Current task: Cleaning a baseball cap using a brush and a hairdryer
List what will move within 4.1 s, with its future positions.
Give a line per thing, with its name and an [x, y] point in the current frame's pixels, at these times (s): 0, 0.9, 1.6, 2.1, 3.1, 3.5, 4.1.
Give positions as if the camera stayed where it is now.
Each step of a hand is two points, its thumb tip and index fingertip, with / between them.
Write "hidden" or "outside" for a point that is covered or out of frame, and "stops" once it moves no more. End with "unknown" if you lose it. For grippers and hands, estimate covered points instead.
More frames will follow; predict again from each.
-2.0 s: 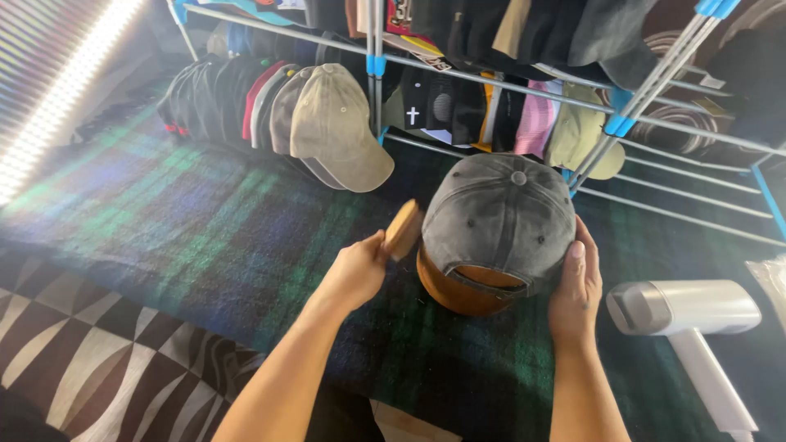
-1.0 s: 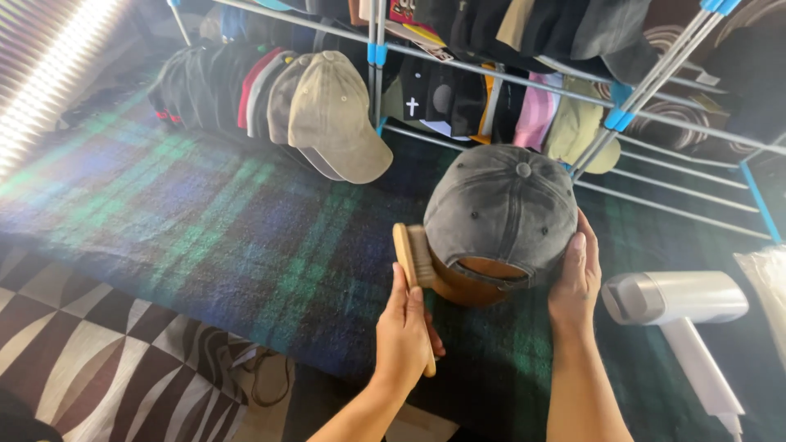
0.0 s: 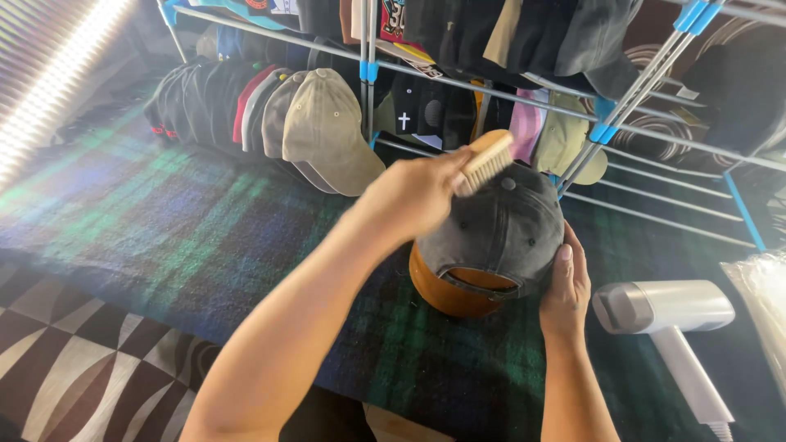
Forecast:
wooden bristle brush: [464, 174] [389, 279] [565, 237] [527, 290] [601, 181] [585, 281] [572, 303]
left hand: [447, 170]/[456, 138] [382, 295]/[381, 263] [461, 279]/[420, 223] [459, 289]/[427, 232] stops
right hand: [565, 246]/[563, 222] [572, 252]/[577, 233] [600, 279]/[601, 222] [568, 326]/[538, 285] [615, 204]/[606, 195] [552, 307]/[559, 287] [558, 334]/[583, 311]

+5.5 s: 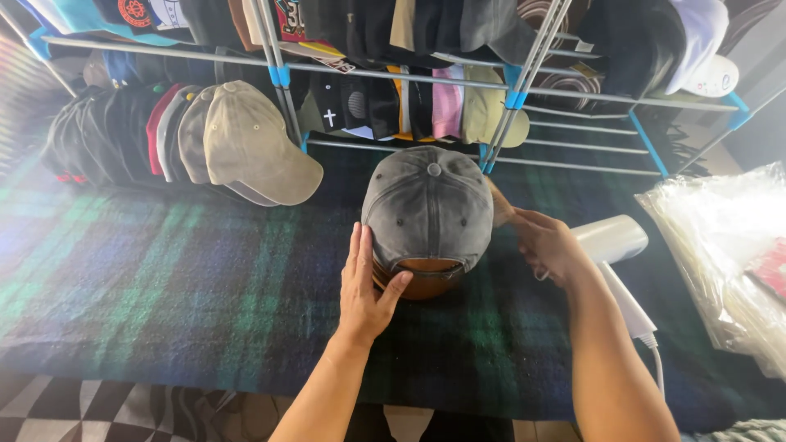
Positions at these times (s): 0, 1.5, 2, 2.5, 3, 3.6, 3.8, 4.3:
wooden bristle brush: [506, 214] [506, 205] [511, 260] [459, 281] [315, 148] [356, 170] [354, 170] [396, 156]
left hand: [412, 276]/[364, 228] [401, 275]/[365, 232] [402, 274]/[366, 232] [447, 320]/[451, 298] [339, 156]/[331, 177] [368, 176]/[373, 192] [367, 177]/[368, 191] [378, 173]/[376, 162]
right hand: [514, 217]/[511, 212] [524, 244]/[510, 208] [502, 285]/[511, 262] [471, 326]/[483, 302] [508, 163]/[494, 154] [500, 179]/[462, 172] [502, 178]/[464, 166] [482, 193]/[478, 161]

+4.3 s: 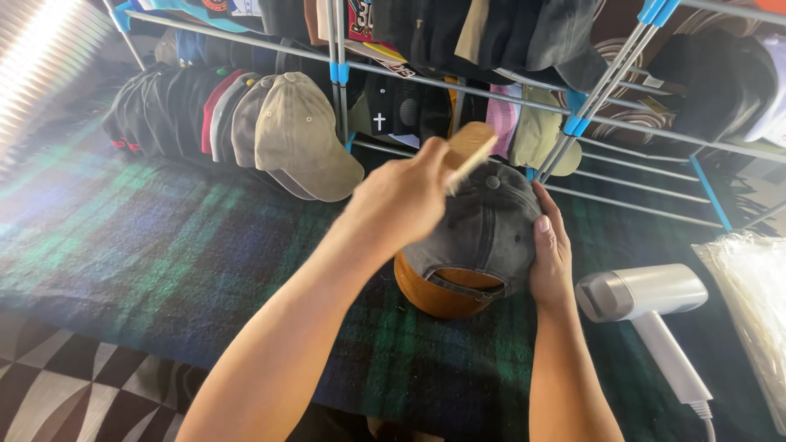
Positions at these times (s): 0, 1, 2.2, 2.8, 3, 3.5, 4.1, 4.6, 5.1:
wooden bristle brush: [454, 163] [347, 242] [500, 378] [581, 325] [549, 271] [578, 269] [598, 340] [576, 336] [592, 335]
left hand: [433, 178]/[431, 167] [353, 245]/[357, 233] [441, 376]/[490, 339] [468, 302]/[452, 265] [436, 257]/[408, 213] [428, 273]/[404, 228] [414, 266]/[396, 230] [415, 269]/[397, 232] [415, 239]/[391, 196]
right hand: [539, 217]/[536, 183] [546, 223]/[538, 188] [561, 218]/[539, 190] [518, 324]/[519, 274] [532, 269]/[525, 255] [585, 270]/[558, 275] [597, 365]/[597, 351] [573, 361]/[570, 340] [586, 296]/[599, 265]

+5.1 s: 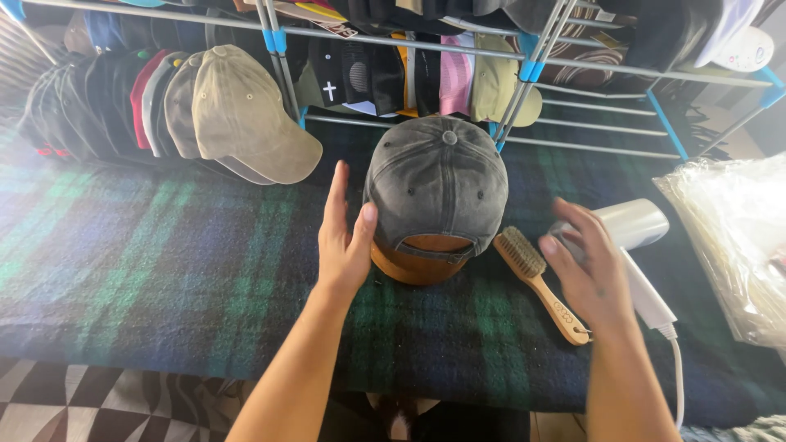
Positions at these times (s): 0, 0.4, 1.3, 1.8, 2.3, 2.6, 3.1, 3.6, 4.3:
white corded hairdryer: [618, 233] [618, 233] [618, 233] [618, 233] [618, 233] [618, 233] [618, 233] [618, 233] [691, 249]
left hand: [373, 207]/[343, 166] [377, 132]/[400, 125] [415, 242]/[362, 149] [418, 246]/[363, 154] [418, 255]/[360, 164] [413, 237]/[354, 150] [420, 245]/[363, 152] [374, 251]/[335, 180] [494, 373]/[482, 296]
right hand: [548, 240]/[559, 208] [503, 136]/[467, 128] [481, 217]/[506, 147] [469, 230]/[504, 148] [468, 234]/[510, 159] [468, 233]/[512, 157] [462, 243]/[513, 158] [627, 272]/[648, 243] [626, 323]/[639, 316]

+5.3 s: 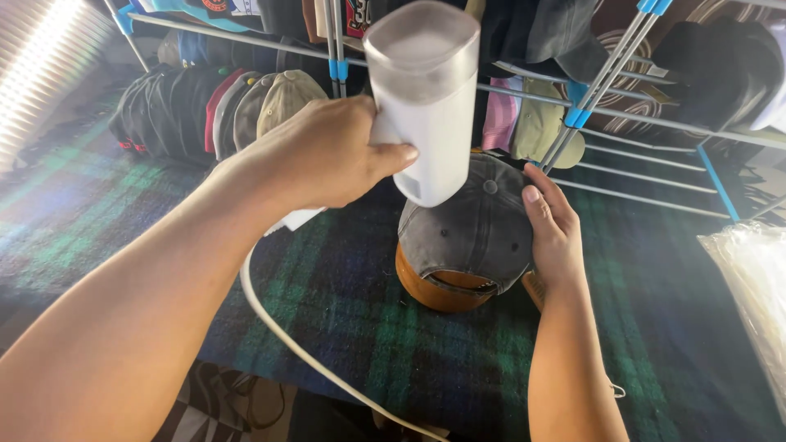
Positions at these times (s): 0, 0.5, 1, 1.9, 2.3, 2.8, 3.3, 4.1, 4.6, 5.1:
white corded hairdryer: [420, 113] [461, 110] [361, 149] [331, 224] [406, 123] [439, 97] [359, 180] [451, 140] [494, 170] [375, 286]
left hand: [414, 156]/[381, 149] [431, 136]/[389, 162] [351, 181]/[341, 195] [328, 246]/[317, 258] [389, 165]/[367, 167] [411, 112]/[387, 116] [346, 196]/[346, 216] [435, 186]/[404, 173] [453, 247]/[413, 223] [394, 319]/[364, 280]
right hand: [529, 189]/[526, 167] [534, 192]/[528, 170] [544, 193]/[533, 170] [548, 193]/[540, 167] [548, 191]/[541, 166] [550, 191]/[543, 169] [549, 193]/[537, 167] [555, 189]/[543, 165] [552, 192]/[546, 163] [533, 193]/[524, 170]

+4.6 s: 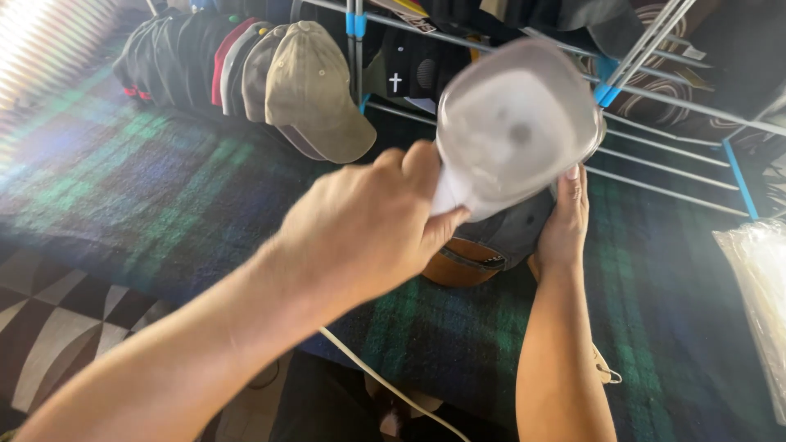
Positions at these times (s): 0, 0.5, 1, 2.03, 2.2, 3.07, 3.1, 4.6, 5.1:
white corded hairdryer: [513, 135] [374, 253] [355, 246] [359, 250] [352, 244] [355, 255] [354, 254] [397, 64] [353, 176]
left hand: [463, 211]/[422, 184] [394, 286]/[365, 244] [368, 270]/[365, 277] [379, 278]/[379, 291] [368, 266]/[354, 261] [377, 280]/[363, 277] [373, 277]/[363, 278] [393, 81]/[362, 101] [348, 187]/[342, 210]
right hand: [572, 166]/[567, 137] [553, 163]/[543, 142] [554, 168]/[546, 141] [565, 123]/[532, 113] [560, 126]/[530, 115] [561, 120]/[536, 107] [561, 120]/[535, 107] [580, 117]/[526, 115] [579, 120]/[525, 115]

